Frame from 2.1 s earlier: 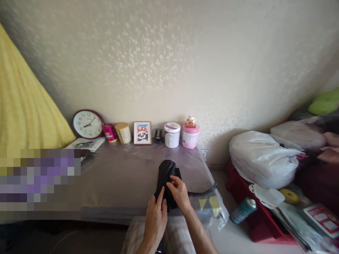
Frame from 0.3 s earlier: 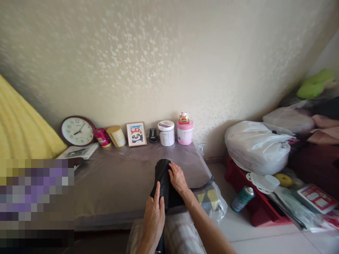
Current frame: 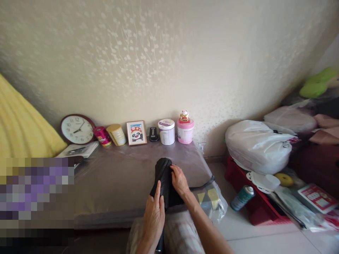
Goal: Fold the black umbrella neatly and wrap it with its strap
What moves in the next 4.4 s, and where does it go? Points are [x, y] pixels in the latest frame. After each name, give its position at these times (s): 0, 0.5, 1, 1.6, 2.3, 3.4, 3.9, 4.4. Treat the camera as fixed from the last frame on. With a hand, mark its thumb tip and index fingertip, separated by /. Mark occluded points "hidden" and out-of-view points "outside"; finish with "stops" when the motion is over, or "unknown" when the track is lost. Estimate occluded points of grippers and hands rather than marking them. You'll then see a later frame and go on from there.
left hand: [160, 197]/[158, 183] [161, 197]/[164, 187] [161, 198]/[164, 187] [166, 199]/[163, 187] [166, 201]/[161, 187] [160, 197]/[156, 187] stops
right hand: [174, 173]/[169, 168] [179, 175]/[175, 172] [175, 177]/[174, 175] [173, 183]/[173, 176] [167, 183]/[166, 177] [169, 183]/[165, 179] [171, 171]/[171, 165] [169, 169]/[169, 164]

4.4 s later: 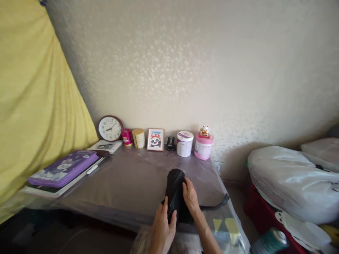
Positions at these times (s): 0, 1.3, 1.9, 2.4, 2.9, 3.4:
black folding umbrella: [174, 196] [174, 196] [174, 198] [172, 200] [177, 201] [182, 202]
left hand: [172, 210]/[166, 197] [172, 210]/[168, 198] [172, 215]/[170, 201] [169, 228]/[178, 246] [182, 235]/[185, 241] [184, 247]/[178, 232]
right hand: [183, 183]/[183, 178] [178, 189]/[183, 183] [173, 189]/[184, 183] [172, 189]/[183, 183] unknown

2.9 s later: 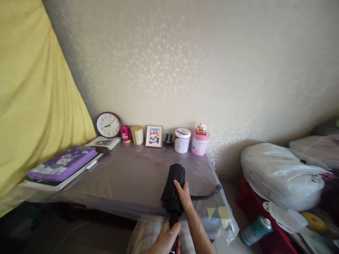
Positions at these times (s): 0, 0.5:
left hand: [179, 221]/[181, 226] [180, 231]/[175, 220]

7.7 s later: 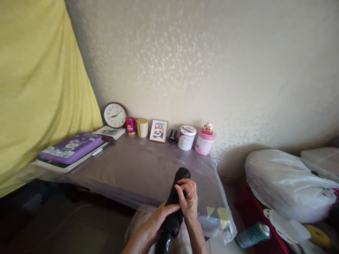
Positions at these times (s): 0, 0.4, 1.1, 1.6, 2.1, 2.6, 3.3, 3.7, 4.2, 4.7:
black folding umbrella: [175, 205] [170, 200] [169, 198] [169, 199] [171, 202] [179, 207] [177, 218] [170, 207] [167, 202] [168, 199]
left hand: [179, 203]/[182, 205] [173, 199]/[175, 198] [177, 202]/[176, 189] [174, 207]/[175, 188] [175, 206]/[178, 201] [178, 232]/[178, 201] [178, 225]/[178, 221] [173, 214]/[168, 203] [172, 205]/[168, 200] [164, 197]/[163, 201]
right hand: [178, 186]/[178, 191] [184, 189]/[181, 192] [181, 197]/[177, 198] [176, 196]/[171, 195] [184, 190]/[187, 185] [189, 178]/[188, 176] [194, 180]/[189, 180] [184, 188]/[181, 182] [171, 187]/[167, 182] [198, 189]/[194, 189]

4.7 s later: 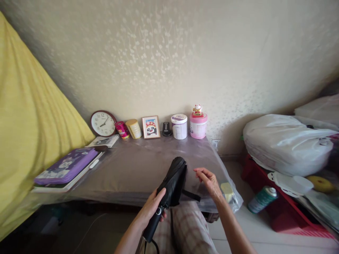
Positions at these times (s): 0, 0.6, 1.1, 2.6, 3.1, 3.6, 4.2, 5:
black folding umbrella: [171, 188] [172, 185] hidden hidden hidden [138, 169] [119, 165] [155, 173]
left hand: [165, 188]/[167, 191] [160, 195]/[161, 184] unknown

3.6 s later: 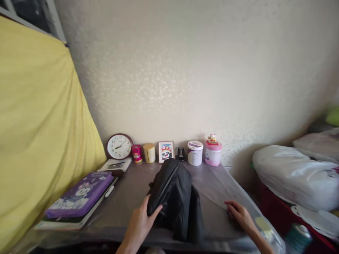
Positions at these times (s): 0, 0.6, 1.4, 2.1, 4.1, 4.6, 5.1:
black folding umbrella: [174, 199] [169, 195] [191, 204] [178, 203] [196, 219] [195, 218] [190, 218]
left hand: [158, 204]/[153, 201] [143, 206]/[144, 230] [169, 212]/[174, 237] [170, 212]/[173, 222] [181, 250]/[172, 222] [180, 251]/[172, 227] [181, 251]/[176, 228]

